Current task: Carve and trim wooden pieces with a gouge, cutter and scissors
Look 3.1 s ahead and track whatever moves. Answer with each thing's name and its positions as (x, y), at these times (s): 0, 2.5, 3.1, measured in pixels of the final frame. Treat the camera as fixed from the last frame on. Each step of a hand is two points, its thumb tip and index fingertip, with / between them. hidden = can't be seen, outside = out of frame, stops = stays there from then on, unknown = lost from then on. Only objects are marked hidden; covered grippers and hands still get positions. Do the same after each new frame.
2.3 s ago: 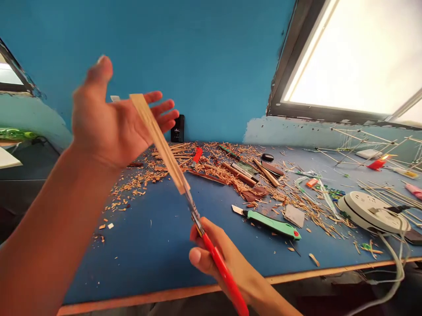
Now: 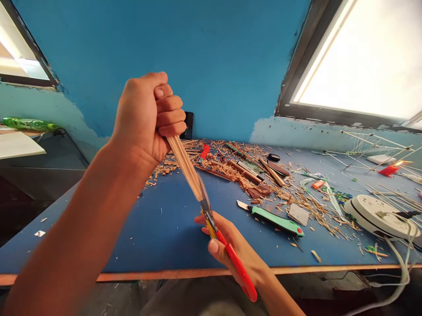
flat light wooden stick: (181, 156) (200, 126) (169, 143)
scissors with red and yellow handles: (213, 226) (206, 176) (220, 195)
left hand: (165, 82)/(153, 94) (210, 180)/(210, 172) (54, 66)/(126, 92)
right hand: (207, 244)/(196, 226) (189, 181)/(190, 179) (215, 209)/(222, 195)

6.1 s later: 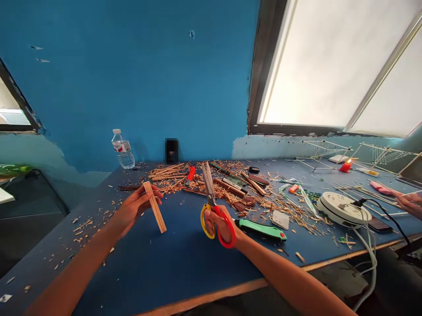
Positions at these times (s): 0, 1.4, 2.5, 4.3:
flat light wooden stick: (155, 207) (159, 154) (167, 152) (180, 152)
scissors with red and yellow handles: (214, 206) (200, 205) (199, 208) (196, 199)
left hand: (153, 190)/(159, 187) (160, 140)/(146, 139) (175, 147)/(163, 141) (212, 214)/(202, 191)
right hand: (199, 211)/(197, 205) (187, 221)/(185, 210) (187, 227)/(187, 215) (181, 208)/(183, 205)

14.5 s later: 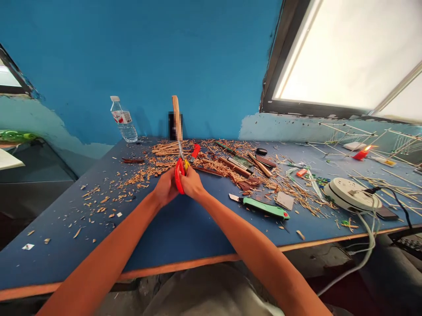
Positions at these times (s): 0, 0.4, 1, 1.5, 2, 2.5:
flat light wooden stick: (177, 118) (175, 122) (174, 115) (173, 113) (159, 119) (156, 120)
right hand: (173, 171)/(177, 169) (170, 170)/(173, 168) (172, 178)/(174, 174) (178, 182)/(182, 176) (178, 184)/(183, 179) (178, 185)/(183, 181)

